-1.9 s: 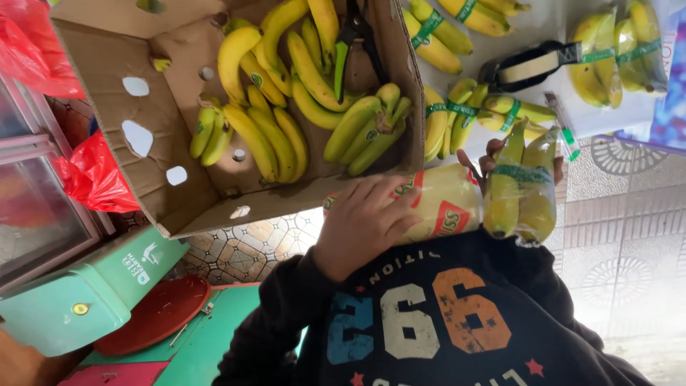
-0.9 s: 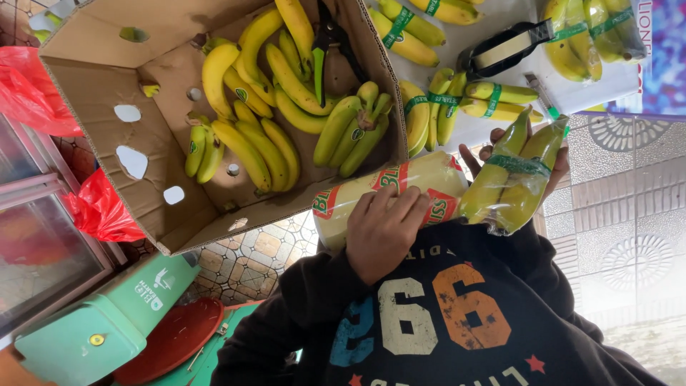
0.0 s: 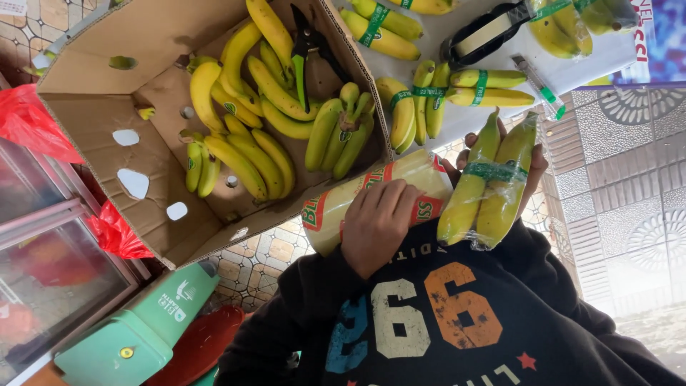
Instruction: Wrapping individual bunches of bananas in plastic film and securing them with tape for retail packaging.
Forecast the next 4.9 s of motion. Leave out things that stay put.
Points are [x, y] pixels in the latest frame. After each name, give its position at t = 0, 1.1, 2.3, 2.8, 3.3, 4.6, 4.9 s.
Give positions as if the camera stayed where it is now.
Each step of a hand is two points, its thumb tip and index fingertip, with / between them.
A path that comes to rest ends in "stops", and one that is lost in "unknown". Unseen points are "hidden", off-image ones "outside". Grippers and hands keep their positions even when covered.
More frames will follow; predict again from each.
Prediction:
film-wrapped banana pair with green tape: [492, 180] [515, 194] [496, 153] [454, 180] [450, 178] [453, 186] [454, 183]
roll of cling film: [377, 202] [376, 208] [376, 208] [376, 208] [370, 200] [363, 208] [363, 208]
left hand: [422, 191]/[413, 192] [382, 143]/[378, 159] [376, 141]/[374, 154] [373, 141]/[377, 149] [353, 199]/[348, 187] [325, 158]/[324, 170] [319, 166]/[326, 165]
right hand: [538, 147]/[494, 126] [597, 217]/[606, 134] [592, 140]/[560, 93] [535, 151]/[488, 116] [531, 151]/[487, 114] [533, 162]/[495, 122] [536, 161]/[497, 122]

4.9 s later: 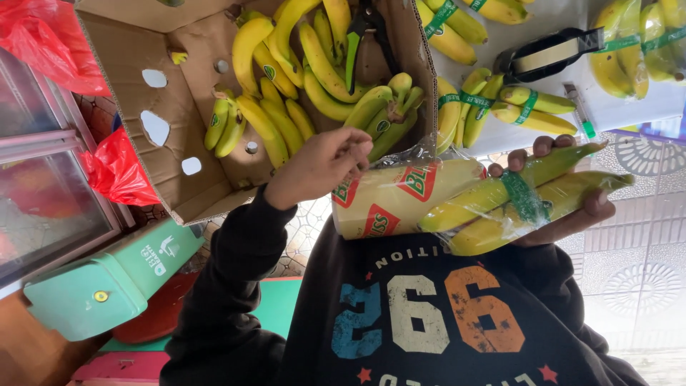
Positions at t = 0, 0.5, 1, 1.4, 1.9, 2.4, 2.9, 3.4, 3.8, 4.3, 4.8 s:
film-wrapped banana pair with green tape: [520, 198] [518, 198] [521, 200] [501, 147] [314, 49] [304, 88] [285, 106] stops
utility knife with green end: [581, 110] [581, 110] [581, 110] [581, 110] [581, 110] [578, 115] [617, 128] [541, 150] [506, 163] [504, 170] [480, 127]
left hand: [369, 151]/[372, 151] [359, 167]/[351, 178] [355, 137]/[358, 137] [493, 232]/[482, 86] [321, 93]/[296, 50] [314, 123]/[282, 88] [402, 143]/[359, 157] [412, 145]/[376, 160] [400, 151]/[392, 164] [399, 166]/[390, 172] [389, 147]/[384, 157]
right hand: [597, 192]/[566, 146] [597, 191]/[563, 143] [613, 186]/[563, 137] [606, 159]/[562, 81] [637, 80]/[629, 73] [572, 127]/[589, 114] [595, 136]/[619, 130] [523, 152]/[538, 139] [493, 170]/[502, 162] [489, 178]/[496, 172] [447, 141]/[449, 129]

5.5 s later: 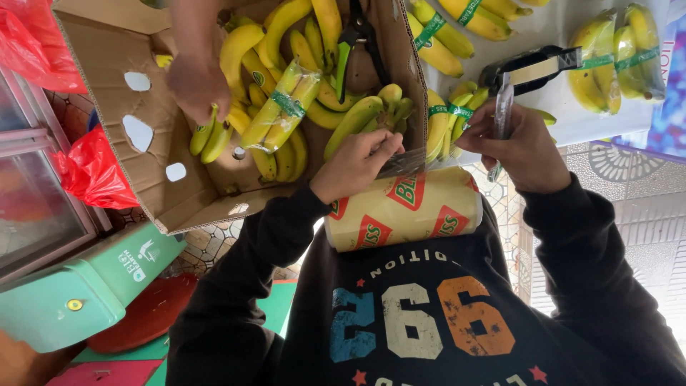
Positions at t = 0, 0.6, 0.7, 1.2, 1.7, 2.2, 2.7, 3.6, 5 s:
utility knife with green end: [501, 123] [490, 120] [447, 175] [397, 196] [464, 184] [459, 182] [511, 172] [419, 180] [427, 163]
left hand: [402, 142]/[400, 160] [412, 159]/[412, 168] [410, 156]/[410, 162] [406, 154]/[408, 160] [406, 152]/[408, 155] [404, 149]/[402, 154] [406, 147]/[404, 154] [403, 145]/[401, 149] [400, 135]/[399, 139]
right hand: [461, 143]/[471, 129] [484, 137]/[496, 102] [453, 181]/[438, 174] [390, 186]/[356, 186] [464, 183]/[424, 173] [454, 178]/[413, 171] [525, 170]/[479, 160] [429, 181]/[385, 182] [452, 170]/[404, 160]

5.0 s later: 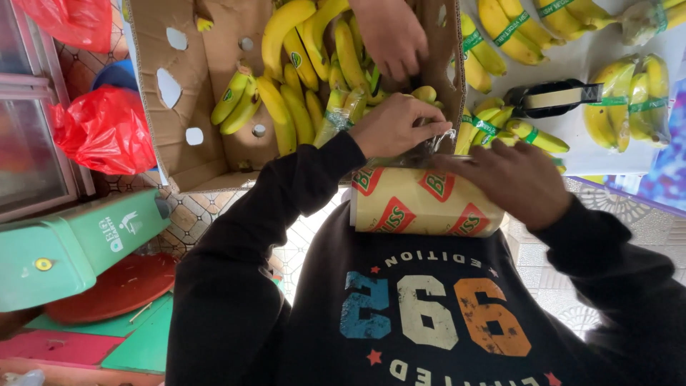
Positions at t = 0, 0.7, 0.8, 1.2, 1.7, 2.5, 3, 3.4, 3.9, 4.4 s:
utility knife with green end: [463, 161] [430, 164] [455, 159] [414, 165] [409, 162] hidden hidden hidden hidden [555, 139]
piece of clear plastic film: hidden hidden hidden hidden hidden [405, 123] [402, 123] [394, 120] [384, 97] [375, 59]
left hand: [450, 125]/[443, 132] [443, 123]/[439, 132] [440, 117]/[437, 130] [442, 112]/[435, 123] [438, 104]/[434, 118] [427, 72]/[425, 76] [428, 71]/[427, 68] [426, 70]/[427, 65] [407, 38]/[409, 40] [370, 46]/[382, 49]
right hand: [486, 171]/[442, 154] [437, 166]/[411, 162] [460, 163]/[430, 157] [419, 169]/[392, 164] [424, 162]/[392, 159] [492, 156]/[457, 146] [479, 180]/[459, 157] [417, 161]/[378, 152] [427, 162]/[396, 150] [545, 147]/[555, 136]

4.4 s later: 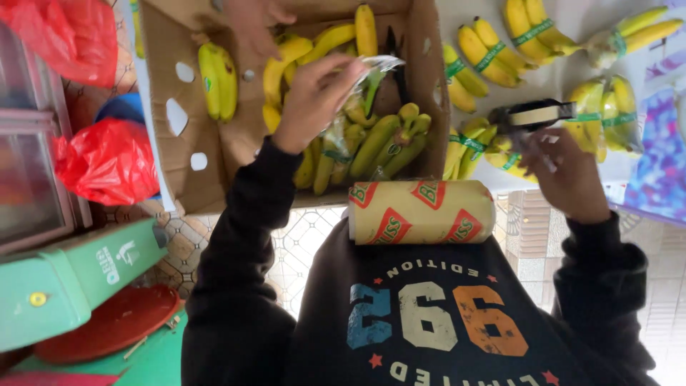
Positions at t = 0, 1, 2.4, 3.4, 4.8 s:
film-wrapped banana pair with green tape: [336, 153] [336, 153] [336, 153] [336, 153] [303, 176]
utility knife with green end: [531, 148] [513, 173] hidden hidden hidden
piece of clear plastic film: [362, 81] [302, 137] [280, 168] [287, 169] [266, 171]
left hand: [357, 71]/[368, 73] [298, 113]/[308, 116] [272, 151]/[286, 151] [273, 155]/[286, 156] [241, 164]/[253, 156]
right hand: [522, 155]/[530, 145] [516, 159]/[508, 132] [543, 134]/[537, 122] [422, 127]/[394, 115] [362, 162]/[318, 158]

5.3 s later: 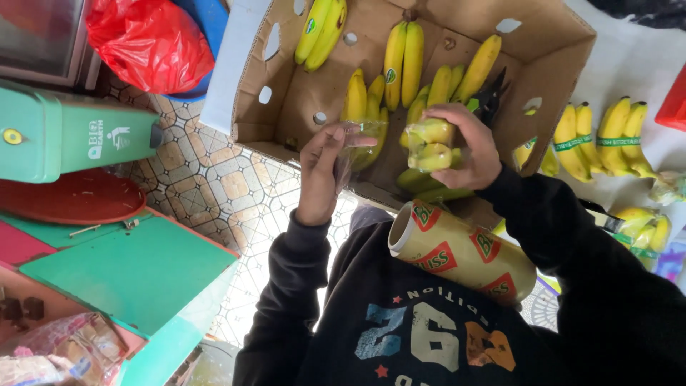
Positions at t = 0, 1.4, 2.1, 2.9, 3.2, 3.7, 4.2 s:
film-wrapped banana pair with green tape: [432, 145] [452, 190] [454, 187] [450, 193] [446, 195] [447, 193] [463, 190]
piece of clear plastic film: [359, 148] [416, 171] [425, 172] [421, 183] [422, 178] [420, 184] [441, 187]
left hand: [335, 131]/[355, 130] [411, 188]/[416, 139] [423, 186]/[429, 143] [422, 193]/[436, 165] [424, 180]/[430, 156] [400, 182]/[422, 164] [424, 198]/[418, 185]
right hand: [429, 181]/[429, 111] [438, 214]/[460, 157] [437, 215]/[457, 157] [431, 221]/[459, 157] [429, 224]/[452, 163] [432, 221]/[459, 163] [467, 224]/[507, 148]

